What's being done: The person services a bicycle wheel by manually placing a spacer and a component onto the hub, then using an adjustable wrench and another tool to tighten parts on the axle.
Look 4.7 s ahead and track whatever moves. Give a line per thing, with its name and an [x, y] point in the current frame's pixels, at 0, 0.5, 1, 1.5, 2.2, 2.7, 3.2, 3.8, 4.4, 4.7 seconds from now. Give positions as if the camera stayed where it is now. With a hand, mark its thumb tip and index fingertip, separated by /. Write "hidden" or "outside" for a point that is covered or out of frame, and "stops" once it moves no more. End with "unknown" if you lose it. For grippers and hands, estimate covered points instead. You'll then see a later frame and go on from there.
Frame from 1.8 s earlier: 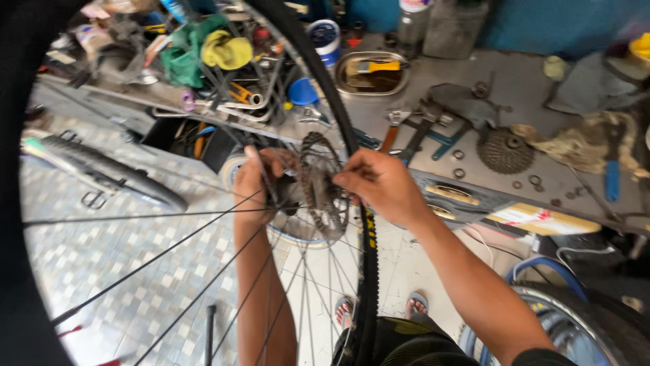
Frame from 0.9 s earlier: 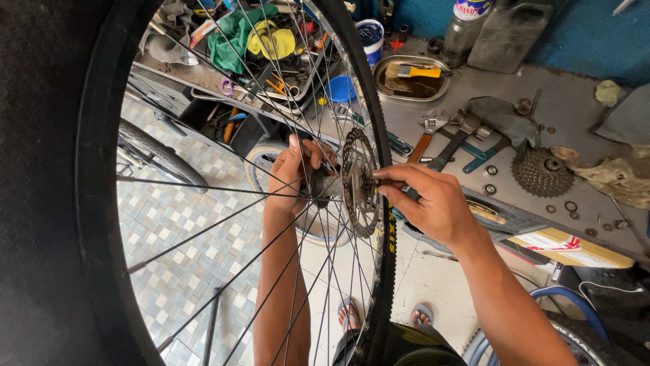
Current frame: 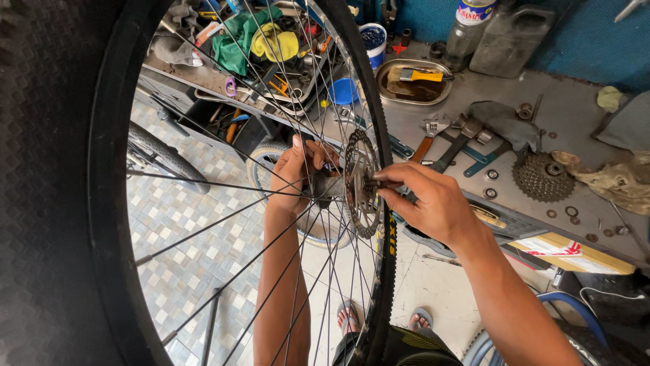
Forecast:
right hand: [382, 196]/[382, 176] [382, 196]/[381, 174] [379, 197]/[379, 174] [412, 171]/[389, 156] [410, 192]/[406, 144] [409, 193]/[406, 144] [412, 189]/[406, 144] [395, 188]/[386, 154] [375, 194]/[375, 171] [377, 196]/[371, 181]

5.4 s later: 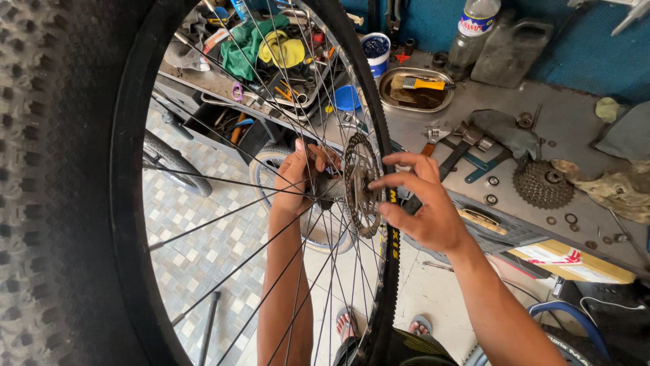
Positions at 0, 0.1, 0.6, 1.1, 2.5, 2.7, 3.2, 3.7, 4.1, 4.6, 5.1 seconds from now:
left hand: [295, 139]/[317, 169] [296, 139]/[317, 168] [297, 138]/[318, 167] [297, 141]/[318, 169] [294, 139]/[317, 169] [295, 139]/[317, 169] [295, 140]/[317, 169] [277, 138]/[316, 170] [282, 136]/[318, 164] stops
right hand: [379, 213]/[374, 188] [380, 205]/[383, 173] [377, 207]/[382, 172] [376, 198]/[382, 172] [388, 208]/[400, 151] [391, 208]/[412, 146] [382, 200]/[383, 175] [373, 194]/[377, 178] [377, 189]/[384, 174] [498, 168]/[503, 159] [634, 238]/[631, 232]

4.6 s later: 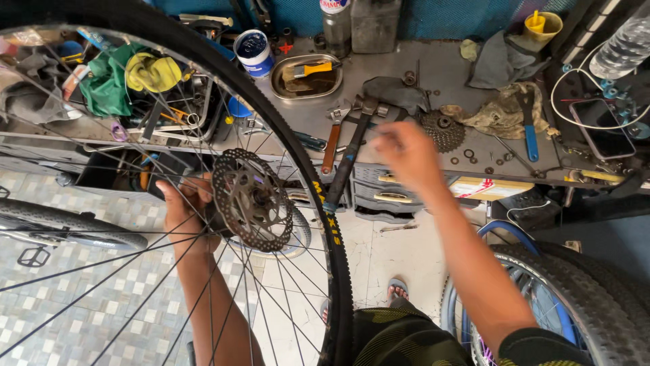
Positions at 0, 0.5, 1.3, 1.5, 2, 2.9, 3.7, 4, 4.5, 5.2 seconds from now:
thin ring spacer: hidden hidden [413, 140] [348, 163] [276, 186] [257, 197] hidden hidden hidden hidden
dark gray rag: [394, 93] [394, 93] [394, 93] [394, 93] [394, 93] [394, 93] [394, 93] [387, 88] [453, 55] [454, 76]
right hand: [377, 140]/[380, 130] [505, 158]/[503, 154] [416, 148]/[413, 139] [358, 166]/[352, 153] [289, 193]/[280, 181] [270, 207]/[262, 187] [299, 171]/[297, 154] [392, 110]/[403, 86] [476, 23]/[485, 16] [464, 58]/[472, 52]

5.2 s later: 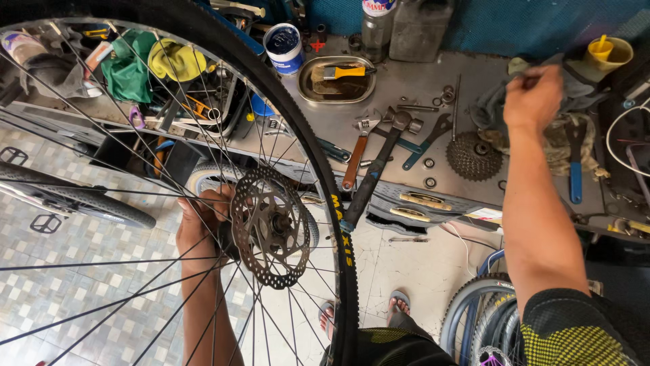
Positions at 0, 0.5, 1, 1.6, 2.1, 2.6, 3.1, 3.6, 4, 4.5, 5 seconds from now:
dark gray rag: [503, 100] [545, 100] stops
slim steel tube: [417, 108] [418, 109] [430, 105] [455, 161] [449, 175] stops
silver axle lock nut: hidden hidden hidden hidden hidden hidden hidden hidden hidden [457, 207] [387, 216]
left hand: [175, 198]/[222, 212] [177, 198]/[223, 214] [175, 198]/[221, 214] [175, 200]/[218, 192] [182, 193]/[223, 211] [179, 197]/[218, 219] [183, 197]/[222, 215] [173, 198]/[211, 209] [177, 197]/[216, 209] [188, 196]/[222, 217] [187, 201]/[227, 219]
right hand: [520, 84]/[530, 79] [437, 120]/[437, 103] [435, 117]/[434, 122] [463, 173]/[466, 174] [340, 219]/[337, 192] [290, 241]/[284, 216] [307, 236]/[304, 207] [555, 198]/[563, 197] [523, 211]/[540, 207] [466, 220]/[463, 197] [396, 229]/[385, 209]

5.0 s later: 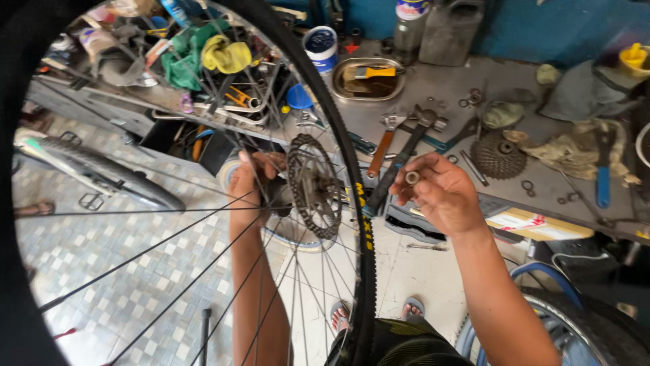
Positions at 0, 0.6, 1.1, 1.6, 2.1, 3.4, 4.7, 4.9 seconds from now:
silver axle lock nut: [412, 177] [327, 183] [327, 181] [318, 185] [316, 184] [319, 183] stops
left hand: [240, 152]/[270, 174] [238, 153]/[269, 175] [240, 153]/[270, 177] [233, 158]/[265, 177] [224, 162]/[268, 170] [228, 161]/[266, 173] [257, 196]/[266, 201] [258, 195]/[267, 197]
right hand: [420, 188]/[411, 171] [333, 196]/[328, 174] [328, 183]/[341, 182] [343, 189]/[345, 141] [336, 196]/[338, 148] [339, 195]/[334, 156] [322, 194]/[328, 181] [324, 192]/[329, 181]

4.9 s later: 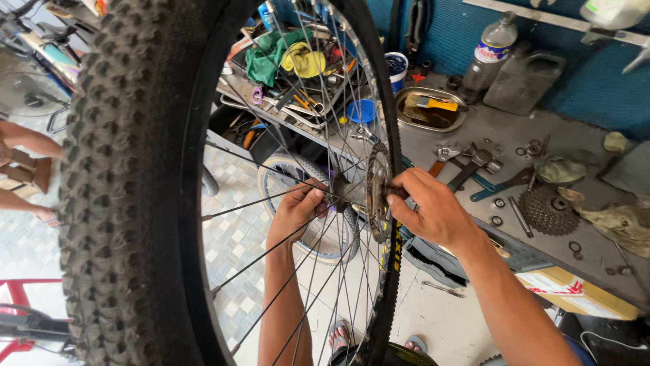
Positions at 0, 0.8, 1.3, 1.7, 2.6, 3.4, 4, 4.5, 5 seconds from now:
bicycle wheel with disc rotor: [353, 193] [352, 195] [353, 194] [353, 193] [353, 192] [340, 194] [351, 193] [338, 193] [344, 195]
left hand: [319, 190]/[326, 193] [311, 187]/[317, 202] [317, 200]/[316, 192] [319, 203]/[318, 187] [309, 186]/[319, 193] [295, 205]/[302, 194] [292, 179]/[315, 189] [313, 194]/[321, 193] [308, 189]/[319, 196]
right hand: [392, 200]/[396, 191] [385, 191]/[397, 192] [392, 204]/[394, 187] [390, 205]/[396, 183] [391, 192]/[400, 194] [386, 202]/[392, 188] [641, 202]/outside [503, 181]/[510, 175] [497, 196]/[507, 196]

